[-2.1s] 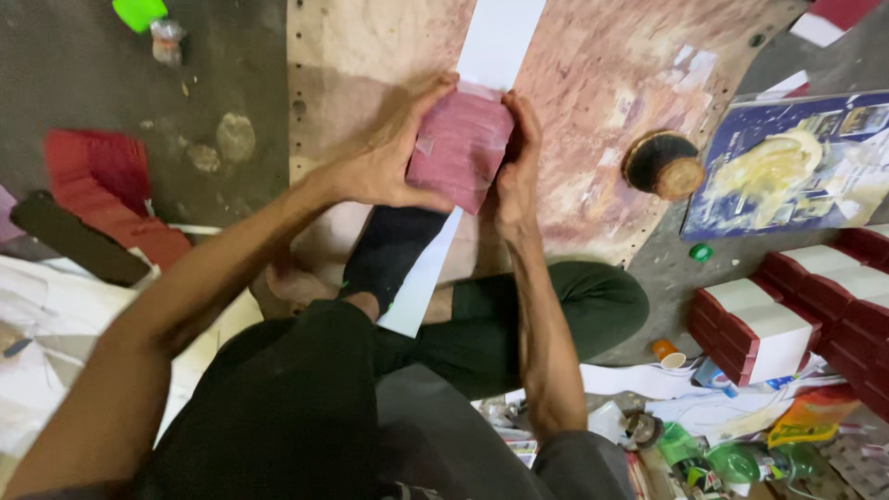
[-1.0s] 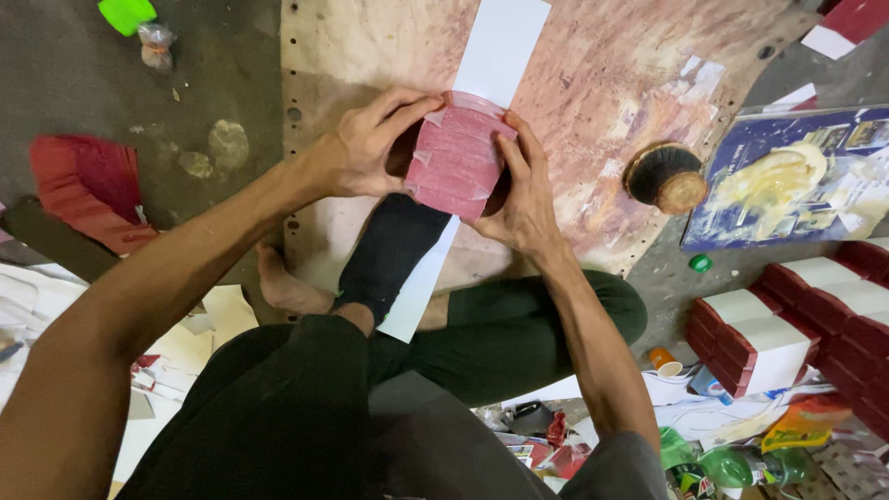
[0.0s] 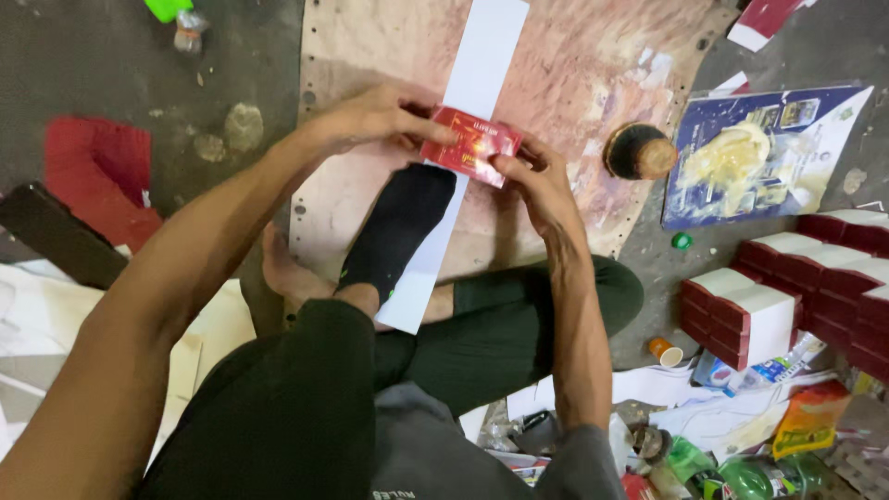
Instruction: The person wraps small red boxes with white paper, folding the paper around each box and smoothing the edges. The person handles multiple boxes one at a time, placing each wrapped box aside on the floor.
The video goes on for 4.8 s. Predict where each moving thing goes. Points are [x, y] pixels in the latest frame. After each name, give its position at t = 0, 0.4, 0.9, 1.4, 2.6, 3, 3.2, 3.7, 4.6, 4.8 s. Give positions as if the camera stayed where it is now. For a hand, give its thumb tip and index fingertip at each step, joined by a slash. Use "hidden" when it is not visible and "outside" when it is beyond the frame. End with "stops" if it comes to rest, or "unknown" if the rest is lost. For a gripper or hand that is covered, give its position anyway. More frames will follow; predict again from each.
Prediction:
thick stack of red flat cartons: [471, 146] [478, 142] [474, 141] [492, 145] [488, 144] [487, 148] [474, 150] [476, 144] [471, 151] [471, 152]
white paper strip: [456, 174] [456, 174] [456, 174] [456, 174] [458, 165] [444, 204] [445, 200] [447, 203] [439, 193] [438, 195]
left hand: [452, 139]/[452, 128] [455, 141]/[452, 130] [450, 139]/[447, 117] [477, 171]/[499, 121] [470, 155]/[489, 117] [474, 147]/[473, 130] [457, 145]/[467, 113] [454, 165]/[475, 127] [456, 175]/[471, 144] [456, 176]/[469, 146]
right hand: [501, 158]/[501, 126] [507, 159]/[504, 133] [499, 155]/[498, 130] [495, 154]/[513, 111] [466, 69]/outside [494, 87]/[488, 57] [487, 132]/[478, 117] [484, 164]/[547, 134] [658, 214]/[708, 216] [634, 216]/[679, 208]

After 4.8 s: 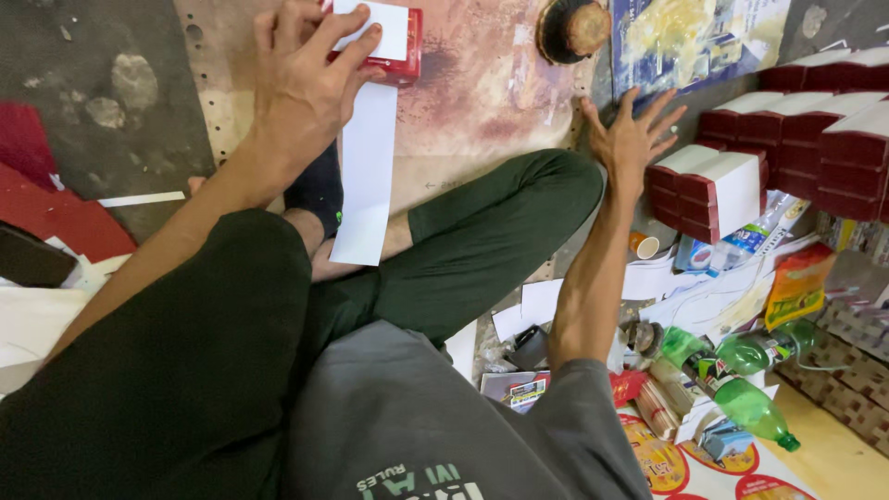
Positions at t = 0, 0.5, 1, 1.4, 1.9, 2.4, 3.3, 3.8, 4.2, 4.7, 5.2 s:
thick stack of red flat cartons: [375, 44] [383, 41] [375, 33] [391, 29] [394, 48] [371, 84] [381, 34] [379, 35] [377, 26] [375, 43] [389, 43]
white paper strip: [371, 118] [363, 127] [358, 75] [378, 57] [398, 61] [370, 74] [370, 24] [367, 26] [371, 8] [355, 25] [392, 35]
left hand: [368, 78]/[369, 36] [365, 72]/[368, 35] [338, 103]/[369, 52] [358, 71]/[372, 42] [369, 64]/[370, 42] [365, 127]/[379, 44] [370, 93]/outside [381, 98]/outside [378, 85]/outside [362, 74]/outside [364, 94]/outside
right hand: [586, 102]/[634, 86] [351, 283]/[351, 227] [401, 96]/[381, 73] [422, 57]/outside [408, 62]/[383, 1] [407, 149]/[398, 85] [382, 119]/[389, 22] [390, 71]/[397, 54] outside outside outside

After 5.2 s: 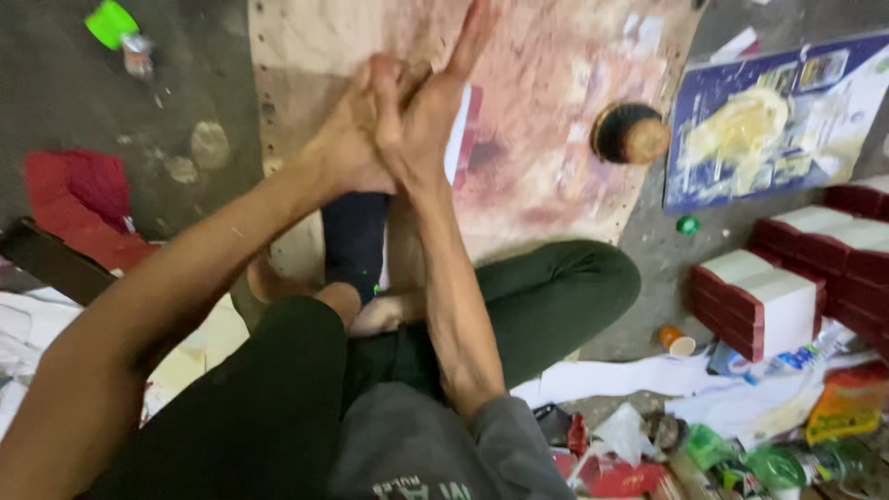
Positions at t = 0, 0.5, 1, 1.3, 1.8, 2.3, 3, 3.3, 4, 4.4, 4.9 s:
thick stack of red flat cartons: [451, 136] [445, 113] [458, 77] [439, 85] [434, 79] [421, 62] [406, 77] [412, 83] [480, 132] [758, 369] [806, 343]
white paper strip: [456, 135] [441, 103] [456, 39] [436, 54] [434, 79] [420, 60] [409, 43] [420, 47] [473, 170] [765, 372] [819, 343]
left hand: [421, 176]/[432, 91] [433, 170]/[404, 60] [434, 110]/[399, 52] [425, 112]/[403, 60] [407, 94]/[382, 80] [401, 99]/[385, 61] [381, 118]/[360, 42] [380, 140]/[396, 57] [428, 194]/[447, 103] [730, 359]/[739, 305] [790, 327]/[762, 281]
right hand: [375, 65]/[478, 15] [436, 172]/[492, 135] [482, 104]/[502, 83] [474, 108]/[498, 94] [461, 115]/[475, 110] [450, 105]/[468, 86] [443, 134]/[479, 94] [438, 121]/[463, 60] [484, 212]/[555, 161] [726, 398]/[740, 386] [792, 368]/[775, 365]

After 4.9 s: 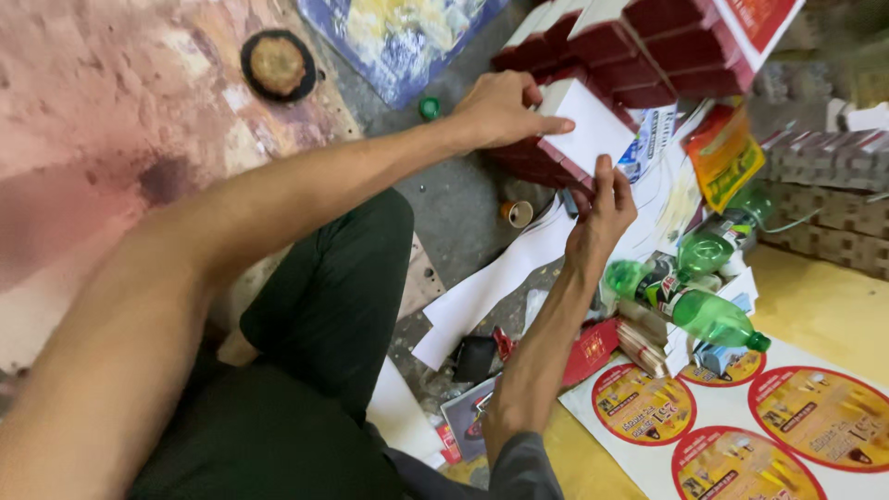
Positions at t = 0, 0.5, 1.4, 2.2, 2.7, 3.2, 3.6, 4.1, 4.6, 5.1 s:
thick stack of red flat cartons: [579, 136] [575, 134] [559, 126] stops
white paper strip: [588, 128] [581, 125] [568, 113] stops
thin bunch of red carton blanks with white flaps: outside outside outside outside outside outside outside [37, 186] [106, 174] [129, 201]
left hand: [564, 131]/[530, 106] [562, 127]/[526, 98] [11, 351]/outside [172, 245]/[165, 219] [193, 259]/[188, 236] [192, 257]/[186, 234] [133, 230]/[88, 192] [63, 199]/[32, 163] [102, 199]/[68, 160] [135, 213]/[143, 188]
right hand: [608, 164]/[600, 171] [607, 167]/[592, 148] [445, 222]/[457, 217] [383, 302]/[398, 273] outside unknown

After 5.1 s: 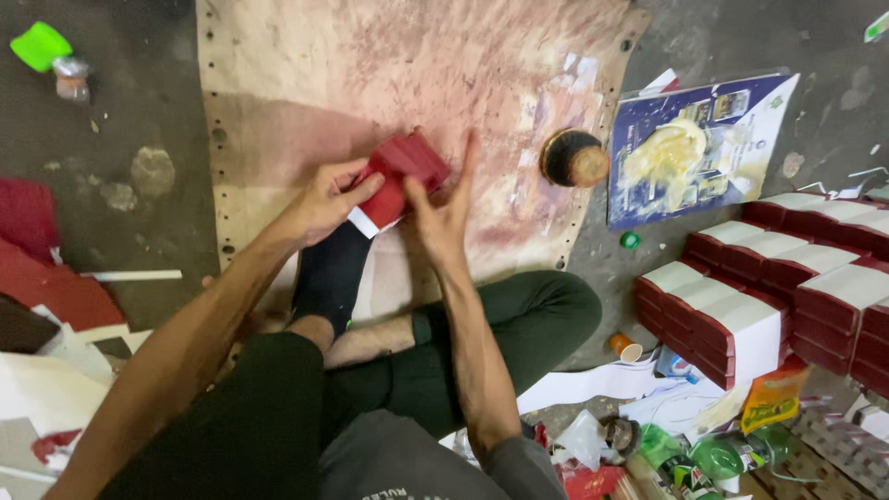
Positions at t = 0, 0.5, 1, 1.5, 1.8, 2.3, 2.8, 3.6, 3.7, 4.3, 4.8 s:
thin bunch of red carton blanks with white flaps: [397, 181] [389, 187] [361, 200] [359, 209] [358, 208] [371, 207] [377, 207] [377, 216] [379, 220] [392, 146] [356, 161]
left hand: [378, 182]/[391, 165] [383, 189]/[392, 175] [387, 200]/[386, 183] [388, 212]/[393, 189] [388, 213]/[391, 185] [391, 217]/[393, 185] [386, 225]/[394, 196] [387, 236]/[404, 202] [386, 238]/[402, 202] [372, 176]/[398, 111] [385, 202]/[350, 124]
right hand: [406, 180]/[437, 143] [410, 173]/[435, 139] [414, 175]/[432, 139] [420, 180]/[411, 156] [423, 181]/[408, 155] [420, 187]/[415, 157] [445, 174]/[434, 160] [436, 178]/[427, 165] [445, 174]/[428, 168] [354, 188]/[379, 138] [415, 168]/[438, 120]

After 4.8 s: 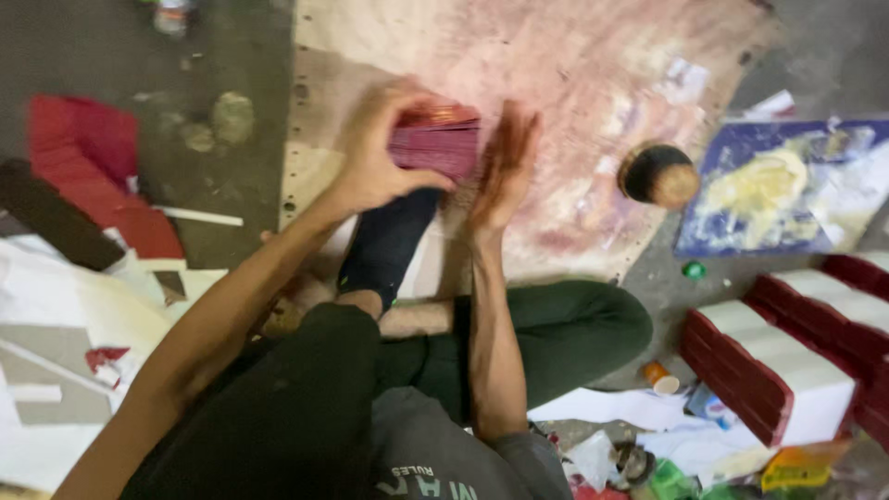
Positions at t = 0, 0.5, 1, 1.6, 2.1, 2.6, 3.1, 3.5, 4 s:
thin bunch of red carton blanks with white flaps: [435, 142] [447, 150] [446, 145] [449, 133] [451, 136] [456, 139] [457, 141] [458, 142] [450, 143]
left hand: [452, 188]/[436, 103] [441, 144]/[436, 119] [447, 132]/[439, 120] [439, 104]/[439, 62] [436, 138]/[481, 104] [465, 124]/[495, 85] [466, 123]/[487, 79] [466, 123]/[486, 81] [472, 98]/[482, 78]
right hand: [492, 159]/[523, 111] [429, 192]/[476, 147] [446, 179]/[468, 144] [498, 186]/[560, 163] [553, 226]/[597, 214] [700, 235]/[729, 231] [496, 128]/[503, 84] [497, 164]/[495, 118] [502, 126]/[526, 78]

